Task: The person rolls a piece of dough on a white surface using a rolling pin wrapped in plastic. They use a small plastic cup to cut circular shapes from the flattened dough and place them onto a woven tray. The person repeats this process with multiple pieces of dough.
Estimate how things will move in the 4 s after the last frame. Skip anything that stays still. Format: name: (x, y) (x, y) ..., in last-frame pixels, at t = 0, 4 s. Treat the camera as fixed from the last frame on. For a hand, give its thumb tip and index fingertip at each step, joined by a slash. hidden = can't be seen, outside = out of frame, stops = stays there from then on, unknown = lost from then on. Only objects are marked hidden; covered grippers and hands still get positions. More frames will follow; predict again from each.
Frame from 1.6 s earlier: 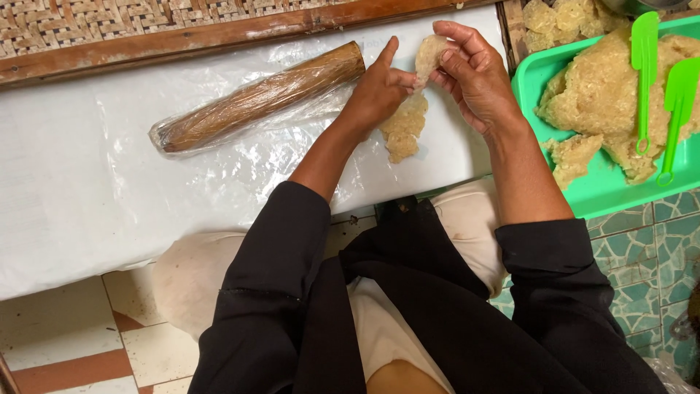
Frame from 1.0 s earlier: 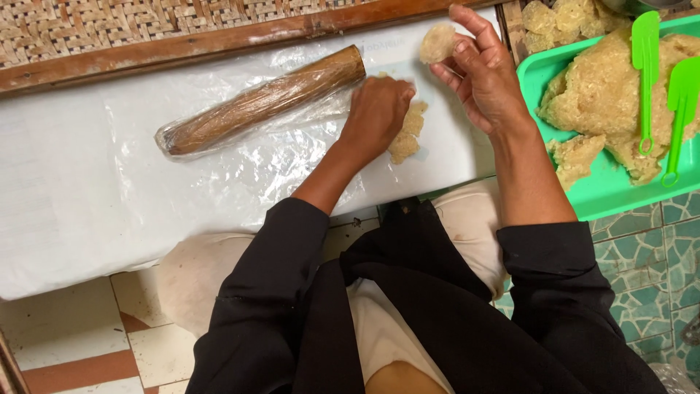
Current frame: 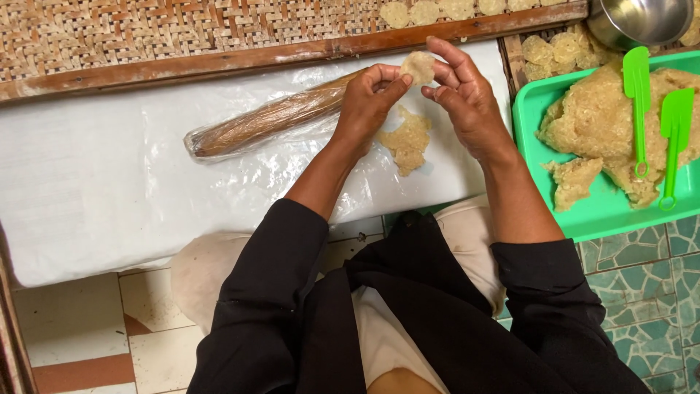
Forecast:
left hand: (410, 84)/(408, 82) (321, 126)/(329, 101)

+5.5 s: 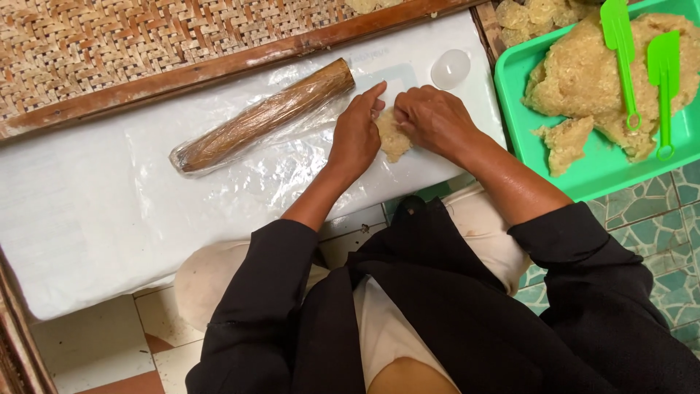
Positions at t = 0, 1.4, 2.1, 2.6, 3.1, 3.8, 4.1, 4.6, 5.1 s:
plastic-wrapped wooden rolling pin: (264, 117) (279, 116) (372, 134) (370, 109) (364, 89) (369, 119) (378, 54) (371, 82) (367, 97)
left hand: (365, 128)/(383, 87) (302, 129)/(304, 86) (386, 145)/(377, 95) (385, 76)/(381, 40) (374, 43)/(371, 14) (358, 126)/(370, 86) (373, 70)/(383, 27) (385, 64)/(374, 25) (389, 92)/(372, 50)
right hand: (403, 121)/(409, 120) (369, 113)/(322, 66) (417, 131)/(413, 90) (415, 63)/(409, 33) unknown

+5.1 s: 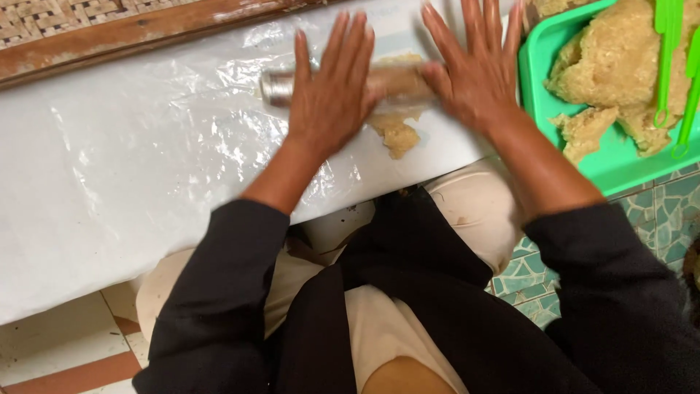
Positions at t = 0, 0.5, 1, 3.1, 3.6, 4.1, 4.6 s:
plastic-wrapped wooden rolling pin: (359, 84) (361, 104) (393, 46) (374, 49) (370, 69) (383, 31) (367, 85)
left hand: (388, 89)/(370, 31) (366, 123)/(369, 69) (357, 80)/(386, 36) (387, 23)/outside (361, 72)/(367, 44) (374, 31)/(368, 22) (394, 85)/(378, 16)
right hand: (423, 69)/(428, 11) (420, 113)/(424, 43) (455, 80)/(480, 50) unknown

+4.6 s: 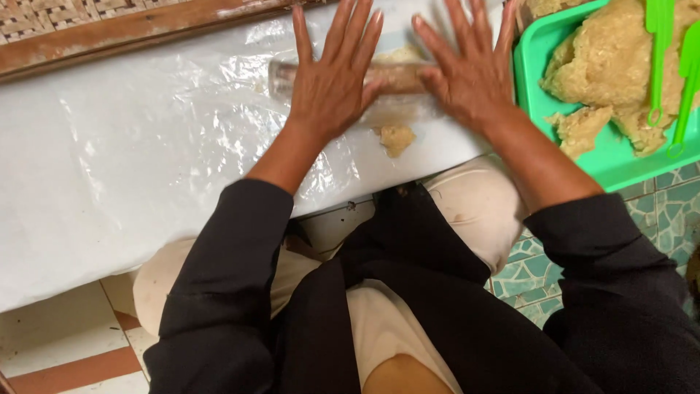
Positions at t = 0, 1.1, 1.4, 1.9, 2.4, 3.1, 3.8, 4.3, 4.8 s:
plastic-wrapped wooden rolling pin: (367, 79) (365, 50) (365, 74) (375, 51) (247, 99) (235, 97) (363, 104) (361, 89) (373, 61)
left hand: (394, 78)/(378, 11) (388, 23)/outside (395, 85)/(377, 21) (355, 62)/(375, 19) (248, 122)/(234, 80) (241, 119)/(234, 59) (390, 129)/(391, 65) (384, 97)/(387, 41) (388, 22)/outside

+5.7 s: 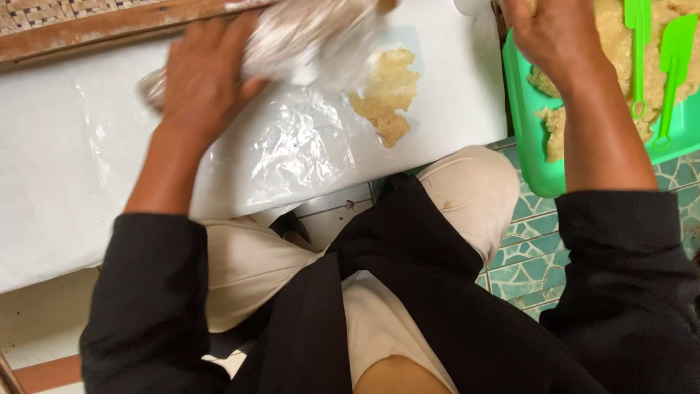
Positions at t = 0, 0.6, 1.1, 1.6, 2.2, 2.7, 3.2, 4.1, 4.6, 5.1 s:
plastic-wrapped wooden rolling pin: (266, 49) (214, 79) (198, 94) stops
small translucent plastic cup: (468, 4) (464, 20) (384, 58) (384, 65) (389, 49) (388, 53) (381, 26) (383, 57) (378, 58) (383, 63)
left hand: (268, 75)/(254, 15) (237, 117)/(219, 29) (244, 119)/(221, 27) (260, 125)/(231, 25) (261, 124)/(241, 25) (265, 125)/(241, 19) (284, 127)/(261, 17) (268, 75)/(298, 44) (344, 66)/(380, 34) (369, 88)/(390, 42)
right hand: outside (465, 37)/(452, 1) (398, 75)/(371, 35) (389, 70)/(366, 38) (379, 59)/(388, 6) (404, 51)/(373, 23) (377, 51)/(367, 11) (403, 30)/(362, 26) (424, 73)/(422, 69) (392, 101)/(413, 89)

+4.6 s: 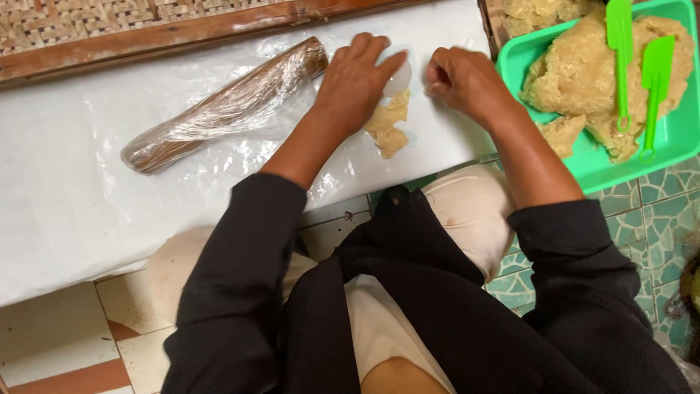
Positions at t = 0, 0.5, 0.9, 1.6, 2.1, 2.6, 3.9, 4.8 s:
small translucent plastic cup: (396, 76) (398, 80) (383, 71) hidden hidden (348, 67) (342, 58) (342, 58)
round dough disc: hidden hidden hidden (395, 81) (395, 81) (379, 74) (392, 48) (406, 49)
left hand: (367, 82)/(402, 54) (386, 103)/(408, 61) (377, 89)/(395, 48) (345, 85)/(372, 52) (350, 75)/(374, 40) (322, 96)/(337, 67) (392, 72)/(378, 46) (375, 115)/(382, 113)
right hand: (439, 90)/(437, 87) (408, 115)/(429, 104) (434, 95)/(426, 82) (434, 84)/(426, 81) (444, 74)/(430, 72) (393, 66)/(396, 63) (408, 52)/(405, 35) (419, 55)/(412, 38)

